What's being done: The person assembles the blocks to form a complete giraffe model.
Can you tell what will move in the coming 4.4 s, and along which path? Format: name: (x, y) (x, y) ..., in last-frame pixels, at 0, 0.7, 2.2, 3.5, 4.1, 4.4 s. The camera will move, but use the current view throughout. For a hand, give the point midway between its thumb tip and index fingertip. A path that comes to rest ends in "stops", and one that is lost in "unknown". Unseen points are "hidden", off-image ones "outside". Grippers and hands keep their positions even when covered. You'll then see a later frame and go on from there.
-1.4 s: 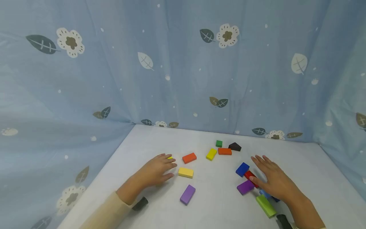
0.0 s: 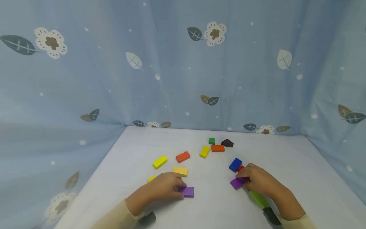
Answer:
light purple rectangular block: (186, 192) (187, 192) (193, 196) stops
dark purple rectangular block: (239, 182) (236, 184) (217, 183) (196, 187) stops
left hand: (183, 196) (184, 197) (188, 198) (189, 202) (190, 195) (190, 195)
right hand: (240, 185) (236, 189) (219, 188) (199, 192) (194, 198) (194, 198)

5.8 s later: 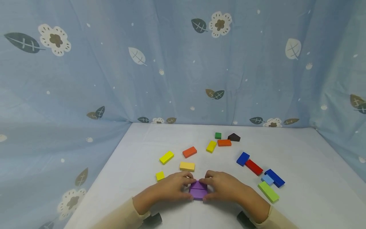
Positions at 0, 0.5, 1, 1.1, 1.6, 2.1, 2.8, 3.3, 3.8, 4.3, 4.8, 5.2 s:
bright yellow rectangular block: (212, 146) (212, 146) (212, 146) (211, 148) (211, 148) (213, 151) (217, 161) (218, 169) (220, 174) (219, 183) (218, 192) (217, 195)
right hand: (199, 195) (206, 175) (212, 154) (211, 152) (212, 149) (214, 154) (219, 166) (220, 174) (222, 180) (222, 187) (220, 197) (218, 200)

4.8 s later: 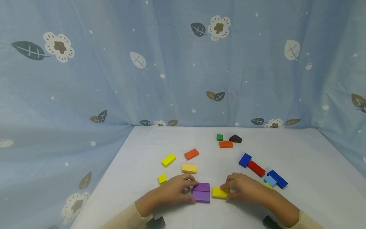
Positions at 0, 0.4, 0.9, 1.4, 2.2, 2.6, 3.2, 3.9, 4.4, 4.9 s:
pale yellow rectangular block: (189, 169) (189, 169) (189, 169) (189, 169) (189, 169) (189, 169) (189, 169) (189, 169) (191, 169) (203, 172)
right hand: (222, 199) (221, 202) (220, 204) (220, 203) (212, 193) (202, 179) (194, 175) (192, 174) (193, 174) (205, 176)

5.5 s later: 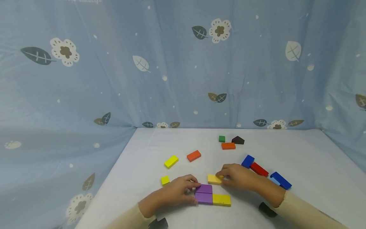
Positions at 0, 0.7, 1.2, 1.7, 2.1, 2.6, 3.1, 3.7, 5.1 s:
pale yellow rectangular block: (215, 179) (221, 184) stops
right hand: (218, 184) (223, 189) (223, 192) (221, 193) (221, 200) (221, 201) (220, 198) (220, 197) (216, 191)

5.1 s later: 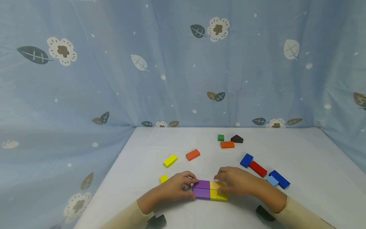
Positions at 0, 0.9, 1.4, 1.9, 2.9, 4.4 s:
red rectangular block: (258, 169) (258, 169) (258, 169) (254, 172) (247, 177) (240, 198)
right hand: (215, 189) (251, 168) (258, 173) (254, 175) (245, 182) (240, 204)

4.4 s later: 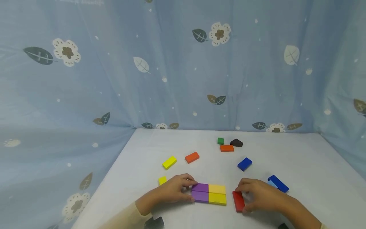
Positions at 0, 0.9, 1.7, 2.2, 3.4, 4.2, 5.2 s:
red rectangular block: (238, 201) (235, 213) (228, 218) (226, 218) (223, 214) stops
right hand: (238, 207) (234, 219) (225, 225) (222, 224) (220, 210) stops

